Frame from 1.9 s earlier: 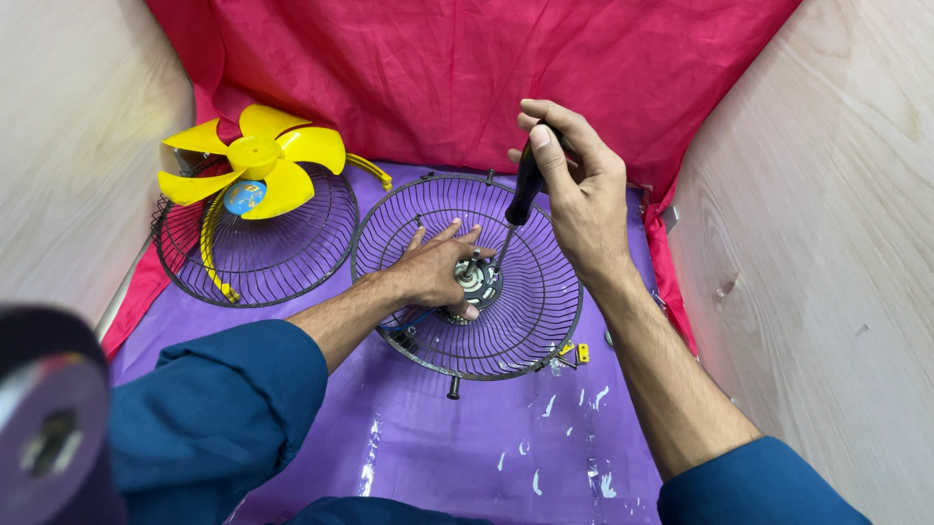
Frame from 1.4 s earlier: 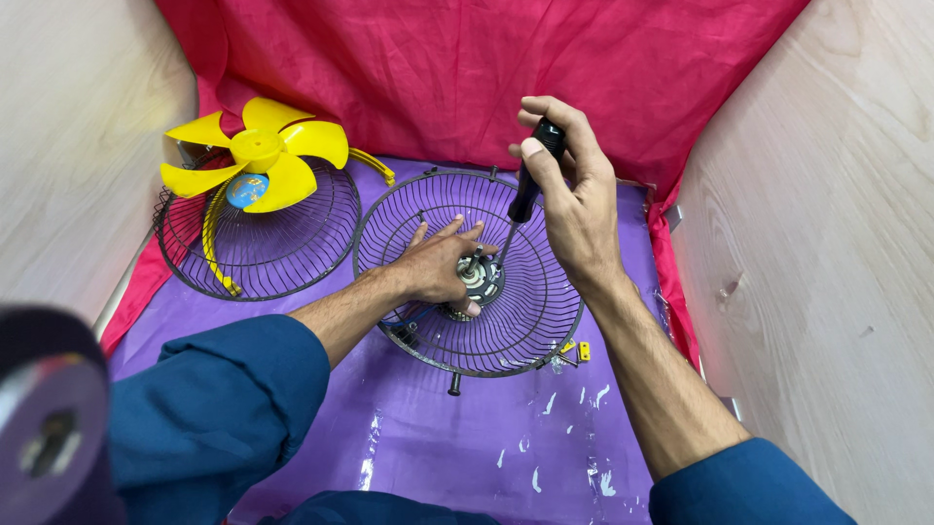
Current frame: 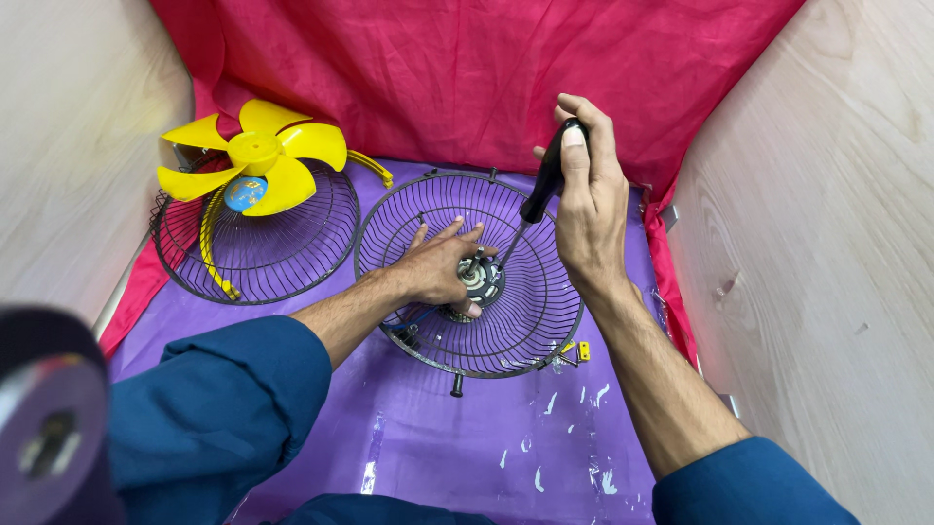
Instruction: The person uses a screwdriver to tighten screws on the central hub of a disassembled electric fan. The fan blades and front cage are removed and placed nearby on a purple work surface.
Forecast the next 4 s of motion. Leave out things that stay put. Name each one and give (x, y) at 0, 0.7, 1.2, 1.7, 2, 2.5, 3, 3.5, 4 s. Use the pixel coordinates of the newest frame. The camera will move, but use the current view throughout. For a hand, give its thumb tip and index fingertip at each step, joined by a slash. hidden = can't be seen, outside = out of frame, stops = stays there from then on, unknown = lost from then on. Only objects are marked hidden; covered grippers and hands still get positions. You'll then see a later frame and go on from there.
right hand: (570, 127)/(562, 97) (570, 137)/(577, 91) (541, 137)/(558, 100) (528, 141)/(532, 98) (530, 135)/(539, 112) (532, 145)/(544, 120) (543, 142)/(542, 108) (565, 135)/(555, 98) (536, 135)/(538, 107)

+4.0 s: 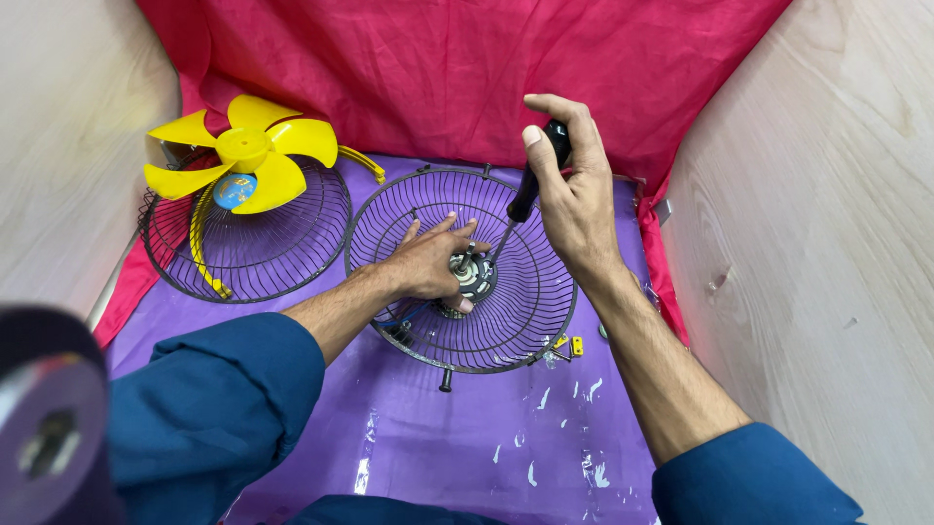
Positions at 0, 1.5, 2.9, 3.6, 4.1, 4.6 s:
right hand: (527, 132)/(529, 104) (564, 139)/(559, 103) (566, 131)/(555, 97) (549, 129)/(536, 93) (562, 129)/(564, 97) (553, 144)/(580, 105)

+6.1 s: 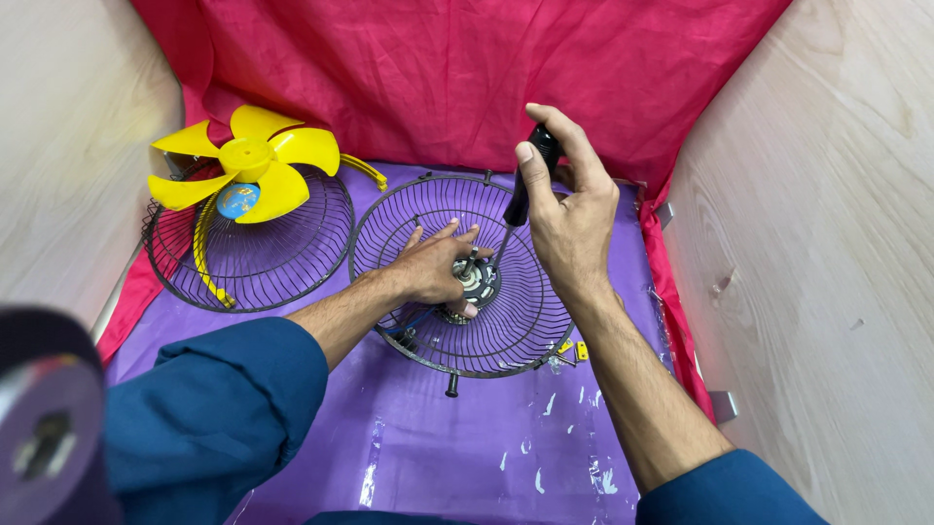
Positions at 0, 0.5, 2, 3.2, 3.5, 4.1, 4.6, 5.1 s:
black-handled screwdriver: (520, 203) (530, 203) (528, 205) (539, 206) (532, 204) stops
right hand: (522, 146)/(535, 109) (546, 153)/(561, 113) (537, 154)/(552, 107) (557, 157)/(568, 113) (538, 156)/(556, 120) (536, 152)/(556, 116) (531, 148)/(549, 116) (539, 153)/(554, 111)

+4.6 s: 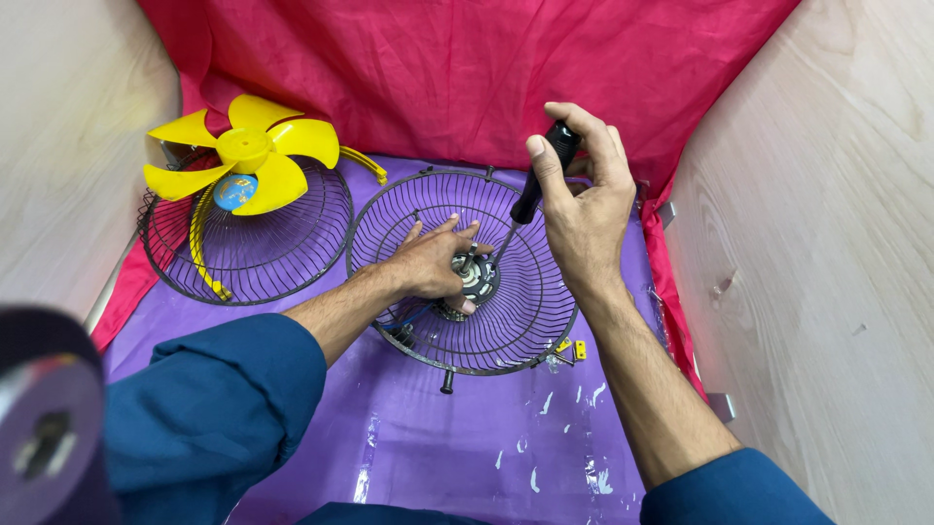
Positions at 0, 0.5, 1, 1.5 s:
right hand: (533, 141)/(551, 109) (540, 146)/(557, 104) (539, 149)/(556, 105) (564, 154)/(582, 105)

